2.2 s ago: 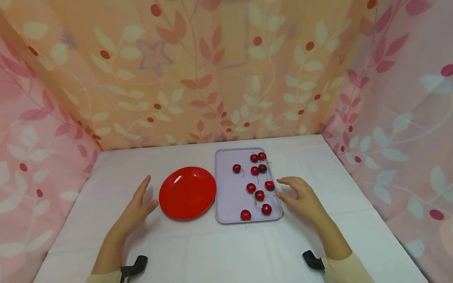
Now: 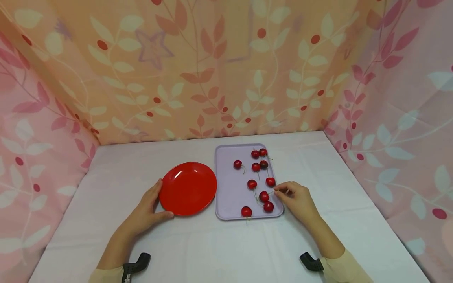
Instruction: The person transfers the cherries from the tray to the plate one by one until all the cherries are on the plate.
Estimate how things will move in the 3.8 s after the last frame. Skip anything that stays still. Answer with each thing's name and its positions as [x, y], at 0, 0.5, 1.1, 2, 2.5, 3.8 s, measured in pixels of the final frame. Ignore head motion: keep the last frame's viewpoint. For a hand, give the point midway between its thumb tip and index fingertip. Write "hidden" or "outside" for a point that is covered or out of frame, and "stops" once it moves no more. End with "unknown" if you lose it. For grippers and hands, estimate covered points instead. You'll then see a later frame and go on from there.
red cherry: [264, 197] [259, 188] [233, 183] [198, 176] [186, 172] [179, 178]
right hand: [275, 193] [267, 180] [237, 173] [192, 169] [179, 166] [170, 171]

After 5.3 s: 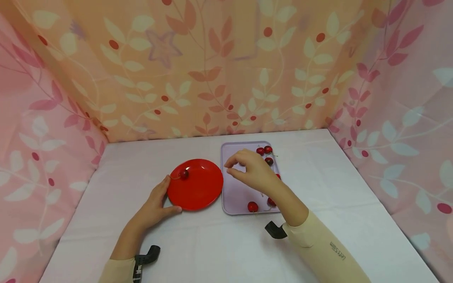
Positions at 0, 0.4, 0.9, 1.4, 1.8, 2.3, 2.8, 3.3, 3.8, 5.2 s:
red cherry: [253, 207] [253, 207] [253, 207] [253, 207] [253, 207] [253, 207] [253, 207] [252, 207] [252, 208] [232, 171]
right hand: [226, 170] [241, 185] [255, 203] [258, 210] [257, 215] [256, 217] [256, 218] [254, 219] [254, 213] [229, 166]

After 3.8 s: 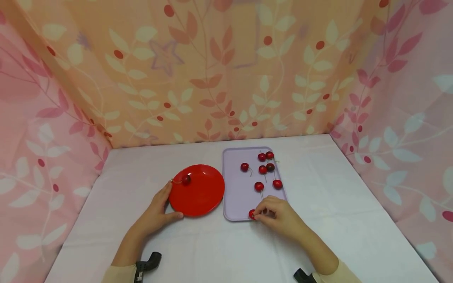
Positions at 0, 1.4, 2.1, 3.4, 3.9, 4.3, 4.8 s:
red cherry: [253, 214] [232, 176] [212, 166] [194, 177] stops
right hand: [255, 219] [230, 172] [209, 159] [191, 164] [203, 161] [219, 167] [241, 181]

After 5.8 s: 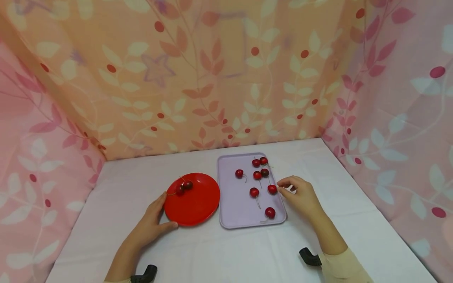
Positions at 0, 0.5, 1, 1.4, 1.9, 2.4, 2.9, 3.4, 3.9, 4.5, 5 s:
red cherry: [273, 189] [273, 189] [273, 189] [273, 189] [272, 189] [269, 180] [265, 180] [261, 180] [248, 176] [225, 175] [211, 175]
right hand: [278, 188] [281, 178] [270, 174] [267, 177] [269, 178] [269, 176] [268, 174] [264, 175] [251, 171] [225, 170] [210, 169]

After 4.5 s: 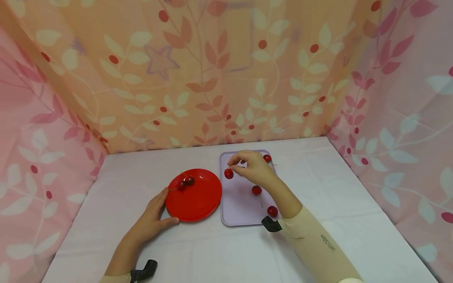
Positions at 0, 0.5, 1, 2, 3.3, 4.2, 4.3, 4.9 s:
red cherry: [229, 173] [214, 173] [204, 172] [199, 178] [196, 184] stops
right hand: [229, 167] [213, 166] [202, 166] [195, 171] [214, 170] [243, 195] [247, 198] [259, 198]

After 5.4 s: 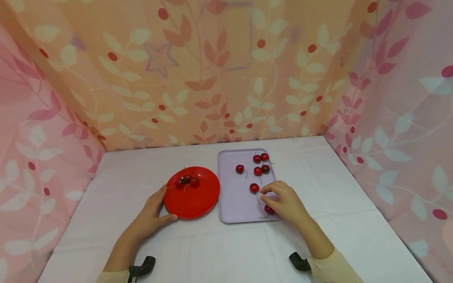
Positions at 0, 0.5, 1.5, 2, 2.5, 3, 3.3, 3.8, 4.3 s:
red cherry: [254, 188] [254, 188] [252, 188] [250, 186] [249, 186] [246, 187] [242, 188] [235, 184] [227, 183]
right hand: [260, 197] [258, 200] [258, 197] [258, 195] [259, 192] [256, 191] [252, 188] [241, 180] [230, 177]

